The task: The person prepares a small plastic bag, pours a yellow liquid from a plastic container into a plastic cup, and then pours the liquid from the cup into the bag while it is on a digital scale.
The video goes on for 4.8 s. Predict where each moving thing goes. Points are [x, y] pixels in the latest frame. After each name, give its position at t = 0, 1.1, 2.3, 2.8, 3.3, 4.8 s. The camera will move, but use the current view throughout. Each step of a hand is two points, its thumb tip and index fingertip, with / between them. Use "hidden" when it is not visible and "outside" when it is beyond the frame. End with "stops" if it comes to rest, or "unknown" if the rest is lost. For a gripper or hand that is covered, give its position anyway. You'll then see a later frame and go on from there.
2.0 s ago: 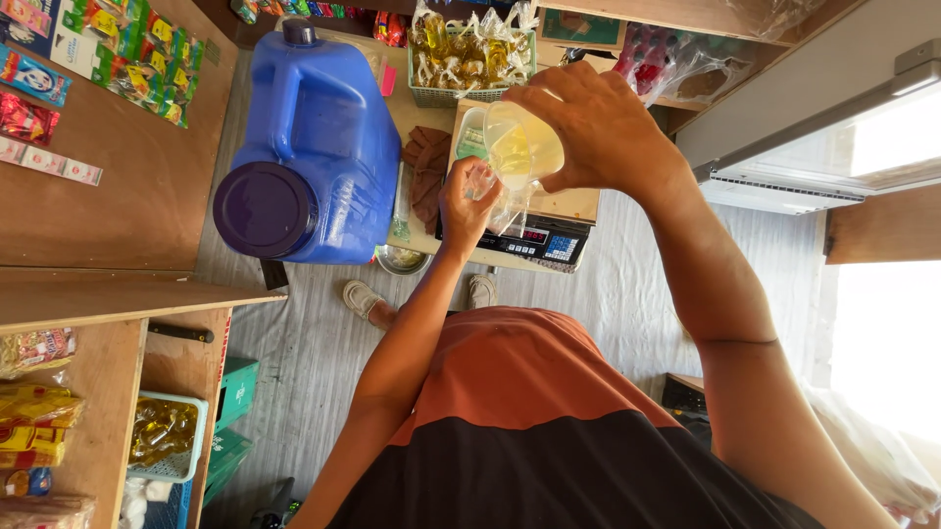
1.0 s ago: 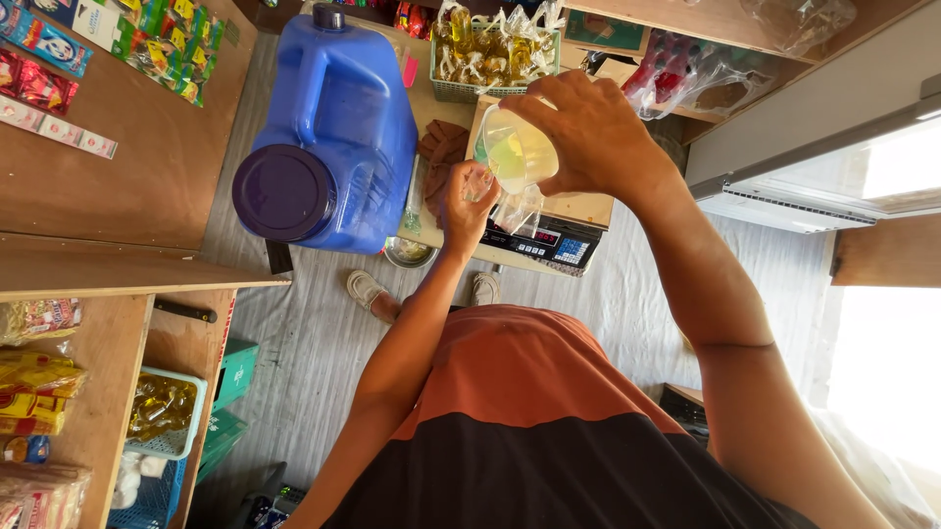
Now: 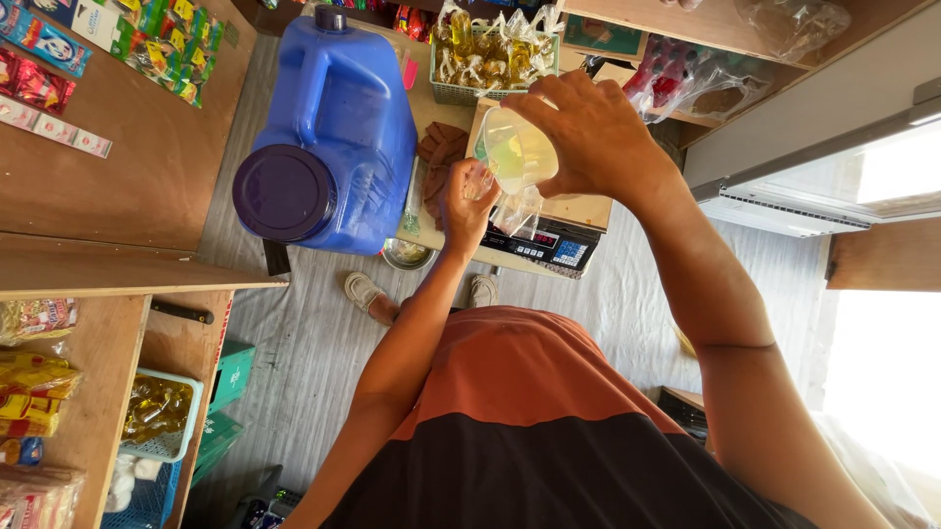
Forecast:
translucent plastic cup: [520, 144] [524, 146] [564, 162] [529, 138] [516, 132] [510, 133]
right hand: [546, 190]/[509, 98] [540, 195]/[522, 103] [548, 209]/[569, 117] [544, 179]/[522, 88] [540, 181]/[503, 79] [549, 172]/[487, 82]

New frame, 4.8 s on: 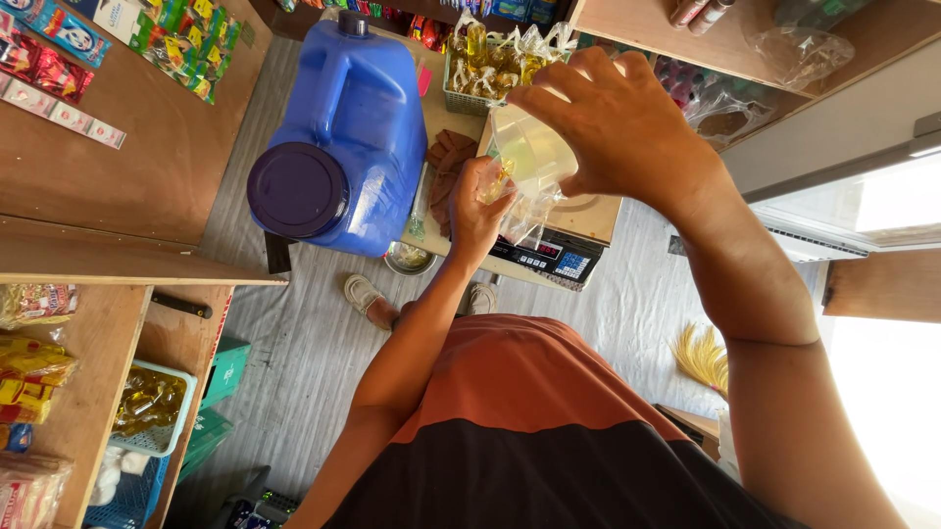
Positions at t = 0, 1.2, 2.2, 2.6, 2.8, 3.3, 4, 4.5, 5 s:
translucent plastic cup: [534, 147] [526, 152] [521, 154] [520, 154] [520, 154] [518, 149] [505, 154] stops
small clear plastic bag: [494, 182] [492, 186] [492, 186] [492, 187] [491, 186] [490, 190] [477, 198] stops
left hand: [517, 190]/[502, 166] [518, 193]/[501, 167] [516, 194]/[500, 167] [517, 193]/[501, 169] [517, 193]/[501, 168] [515, 197]/[497, 169] [503, 202]/[488, 183] stops
right hand: [569, 187]/[515, 96] [571, 186]/[495, 105] [569, 186]/[487, 109] [570, 183]/[486, 107] [567, 181]/[485, 108] [558, 188]/[476, 119] [543, 195]/[462, 137] stops

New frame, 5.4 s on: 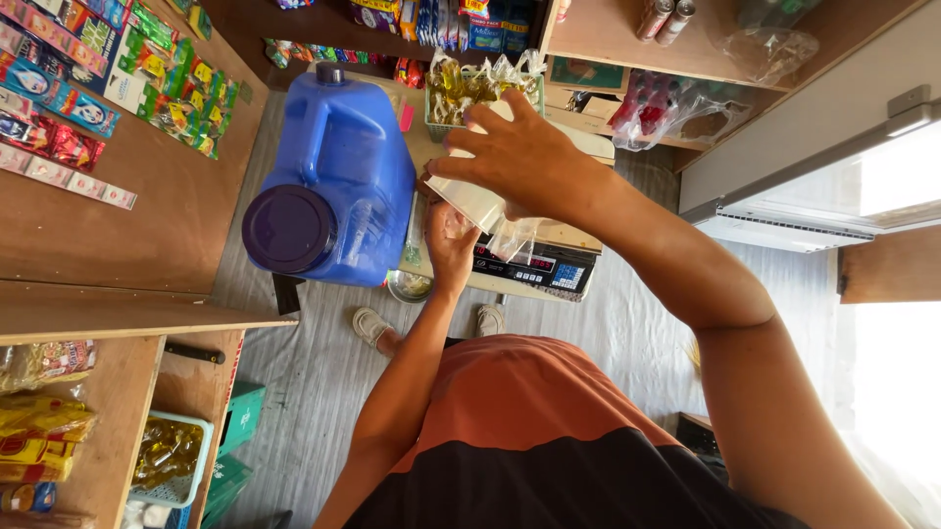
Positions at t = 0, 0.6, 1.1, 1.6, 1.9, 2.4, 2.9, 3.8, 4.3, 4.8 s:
translucent plastic cup: [476, 181] [475, 180] [472, 182] [475, 180] [478, 180] [522, 184] [592, 196] [583, 198] stops
small clear plastic bag: [457, 223] [457, 224] [455, 227] [456, 225] [458, 225] [469, 219] [481, 222] [477, 219] [474, 217] [453, 212]
left hand: [483, 223]/[465, 206] [480, 224]/[462, 207] [483, 226]/[463, 210] [482, 224]/[463, 210] [480, 222]/[463, 209] [491, 221]/[475, 206] [505, 220]/[489, 204] [503, 219]/[487, 203] [497, 219]/[484, 200] [473, 223]/[467, 205]
right hand: [512, 214]/[431, 168] [512, 216]/[432, 169] [508, 216]/[428, 171] [510, 216]/[432, 170] [515, 214]/[435, 165] [541, 225]/[508, 150] [569, 221]/[602, 173] [567, 232]/[600, 207] [482, 213]/[479, 201] [446, 200]/[443, 192]

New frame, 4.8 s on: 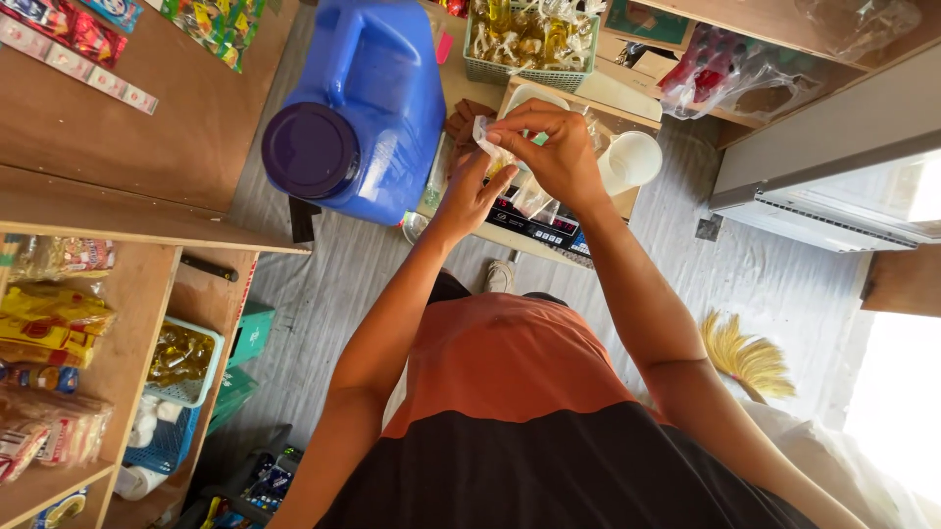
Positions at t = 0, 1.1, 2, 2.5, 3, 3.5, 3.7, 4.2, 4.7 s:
small clear plastic bag: [496, 153] [423, 218] [489, 223] [535, 228] [550, 238] [570, 246] [573, 250] [547, 245] [540, 253]
left hand: [514, 169]/[509, 149] [409, 185]/[418, 212] [474, 193]/[500, 206] [522, 193]/[546, 209] [542, 209]/[567, 223] [565, 212]/[586, 227] [570, 216]/[589, 235] [538, 215]/[552, 239] [530, 223]/[538, 250]
right hand: [493, 137]/[490, 127] [430, 247]/[456, 231] [495, 260]/[511, 233] [538, 271]/[556, 236] [556, 272]/[574, 239] [561, 282]/[598, 253] [598, 284]/[554, 269] [581, 267]/[543, 281] [560, 283]/[542, 260]

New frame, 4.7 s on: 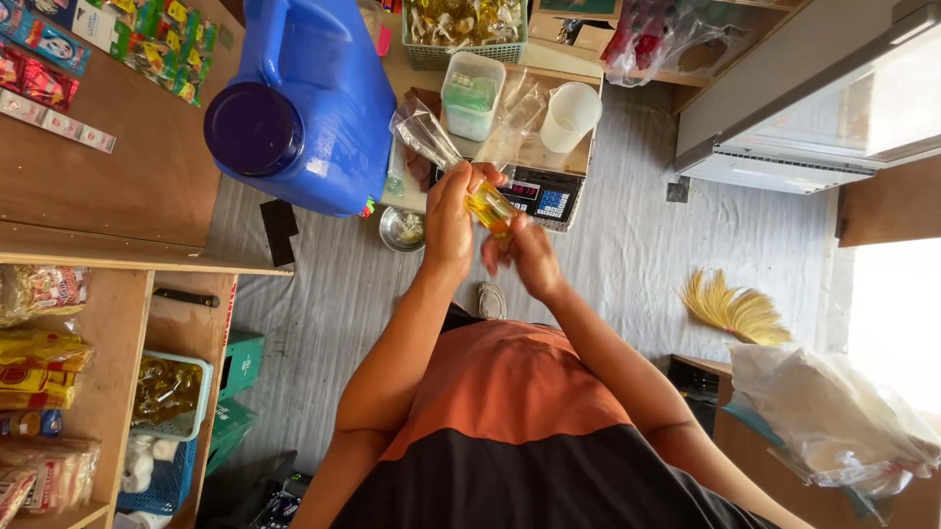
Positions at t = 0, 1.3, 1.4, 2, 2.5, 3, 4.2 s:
small clear plastic bag: [481, 197] [485, 205] [483, 202] [478, 204] [482, 211] [470, 263] [461, 253]
left hand: [461, 164]/[474, 190] [468, 165]/[478, 193] [463, 162]/[475, 190] [457, 164]/[468, 194] [464, 171]/[473, 201] [492, 214]/[498, 236] [464, 249]/[466, 219]
right hand: [506, 225]/[489, 211] [524, 208]/[488, 207] [482, 254]/[513, 191] [477, 255]/[504, 203] [490, 243]/[514, 191] [508, 228]/[480, 210] [467, 219]/[475, 216]

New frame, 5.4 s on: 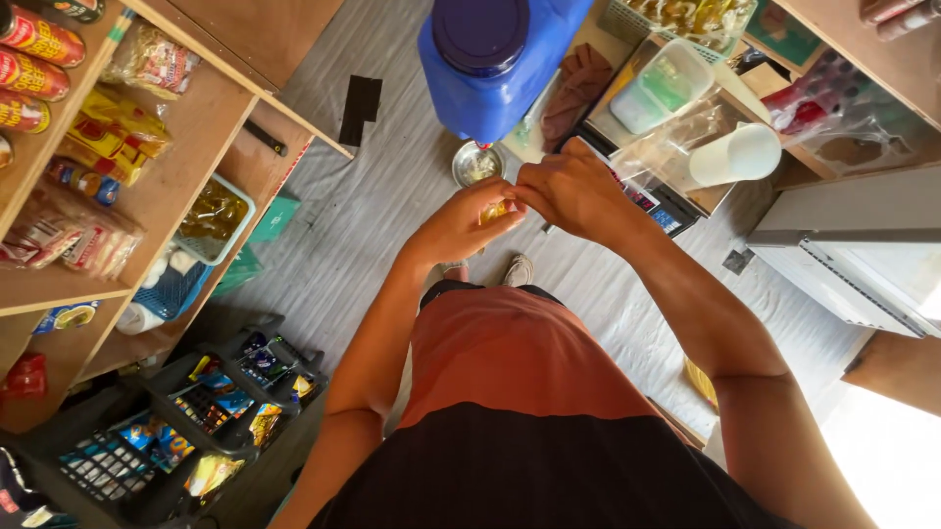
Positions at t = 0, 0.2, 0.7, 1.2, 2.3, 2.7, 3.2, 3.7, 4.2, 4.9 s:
small clear plastic bag: [494, 212] [463, 207] [452, 187] [469, 164] [446, 190] [443, 178] [442, 186] [449, 193] [453, 180] [446, 185]
left hand: [518, 223]/[523, 207] [480, 223]/[490, 200] [471, 205]/[479, 184] [502, 195]/[497, 168] [452, 193]/[474, 171] [474, 201]/[474, 183] [470, 212]/[468, 187] [455, 207]/[476, 186] [483, 195]/[485, 182] [480, 205]/[472, 180]
right hand: [510, 197]/[526, 197] [482, 189]/[505, 193] [475, 167]/[478, 195] [491, 147]/[485, 163] [478, 144]/[475, 153] [466, 150]/[465, 158] [457, 166]/[459, 174] [469, 163]/[478, 178] [466, 156]/[473, 168] [465, 159]/[472, 166]

